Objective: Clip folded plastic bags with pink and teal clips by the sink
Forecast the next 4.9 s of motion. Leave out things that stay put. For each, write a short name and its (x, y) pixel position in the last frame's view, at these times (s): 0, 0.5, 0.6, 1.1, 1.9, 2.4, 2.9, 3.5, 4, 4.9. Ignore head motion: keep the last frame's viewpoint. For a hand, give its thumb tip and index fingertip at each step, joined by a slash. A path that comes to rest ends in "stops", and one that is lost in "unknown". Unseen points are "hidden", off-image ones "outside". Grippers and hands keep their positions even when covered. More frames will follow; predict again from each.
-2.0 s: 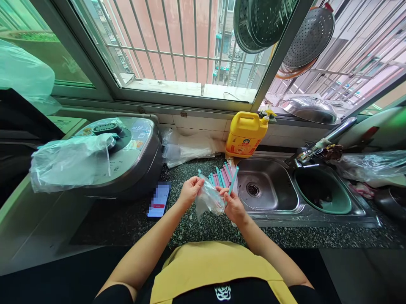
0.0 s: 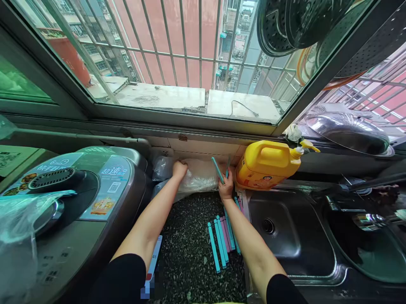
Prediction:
teal sealing clip: (219, 171) (223, 242) (221, 264) outside (213, 297) (215, 246) (219, 244) stops
teal sealing clip: hidden hidden hidden hidden hidden hidden hidden (34, 200) (33, 195) outside
clear plastic bag: (18, 249) (18, 249) (18, 249) (18, 249) (18, 249) (18, 249) (18, 249) (18, 241) (13, 239) outside
left hand: (187, 164)/(185, 161) (204, 210)/(206, 208) (204, 228)/(208, 226) (197, 300)/(201, 290) (210, 283)/(201, 281) (217, 245)/(214, 240) (206, 262)/(208, 252) outside outside/(13, 198) outside/(164, 275)
right hand: (219, 176)/(218, 172) (222, 254)/(220, 239) (223, 285)/(220, 267) outside/(219, 290) outside (223, 254)/(226, 250) (214, 245)/(215, 240) (68, 186)/(80, 192) (61, 190)/(53, 190) unknown

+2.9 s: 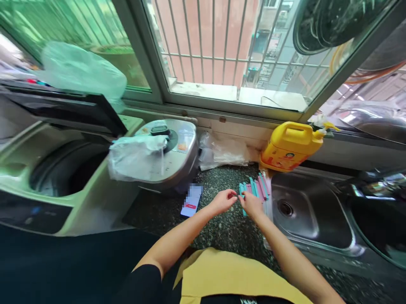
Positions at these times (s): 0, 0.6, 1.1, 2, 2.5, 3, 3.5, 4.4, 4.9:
teal sealing clip: hidden (150, 137) (150, 135) (221, 187) (263, 209) (260, 204) (255, 219) (243, 207) (248, 209)
clear plastic bag: (137, 157) (143, 156) (142, 155) (208, 214) (243, 245) (253, 228) (252, 231) (238, 218) (245, 221)
left hand: (236, 197)/(236, 195) (133, 135)/(134, 137) (135, 136)/(139, 137) (209, 183)/(221, 175) (244, 204)/(242, 199) (251, 210)/(248, 196) (246, 203)/(240, 212) (227, 194)/(232, 198) (242, 205)/(237, 206)
right hand: (239, 195)/(240, 194) (166, 133)/(169, 138) (165, 133)/(161, 132) (237, 198)/(236, 196) (298, 226)/(285, 211) (280, 217)/(273, 217) (262, 229)/(259, 223) (251, 216)/(247, 214) (256, 220)/(251, 215)

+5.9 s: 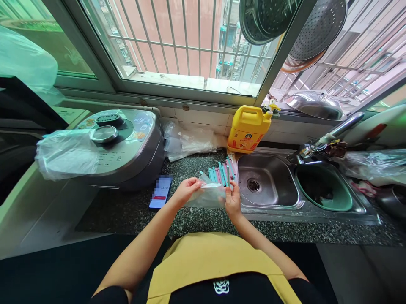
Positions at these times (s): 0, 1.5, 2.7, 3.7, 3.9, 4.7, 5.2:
teal sealing clip: hidden (214, 131) (205, 189) (211, 181) (211, 181) hidden hidden
clear plastic bag: (207, 196) (200, 138) (197, 140) stops
clear plastic bag: (67, 155) (67, 155) (67, 155) (67, 155) (67, 155) (74, 155) (77, 152)
left hand: (204, 183)/(200, 188) (192, 129)/(191, 131) (207, 186)/(203, 189) (214, 183)/(213, 182) (212, 185)/(212, 181) (49, 136)/(58, 133) (52, 129)/(57, 130)

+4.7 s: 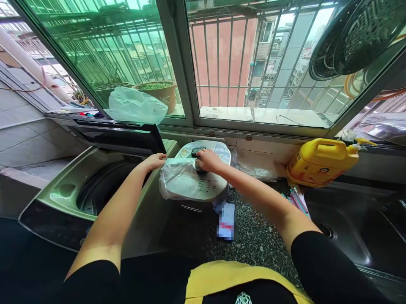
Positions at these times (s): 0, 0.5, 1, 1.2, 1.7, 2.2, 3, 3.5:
teal sealing clip: (180, 160) (180, 157) (185, 147) (206, 170) (283, 219) (305, 250) (313, 245) (316, 232)
clear plastic bag: (180, 178) (180, 176) (185, 166) (203, 185) (283, 236) (307, 265) (314, 263) (319, 251)
left hand: (166, 163)/(168, 160) (168, 157)/(169, 157) (162, 148)/(164, 147) (182, 172)/(184, 169) (266, 206)/(260, 209) (292, 233)/(284, 240) (301, 227)/(297, 237) (316, 234)/(309, 239)
right hand: (196, 161)/(197, 156) (191, 156)/(194, 159) (203, 142)/(199, 147) (225, 172)/(222, 176) (308, 231)/(301, 225) (323, 262)/(312, 254) (327, 258)/(317, 249) (331, 247)/(323, 240)

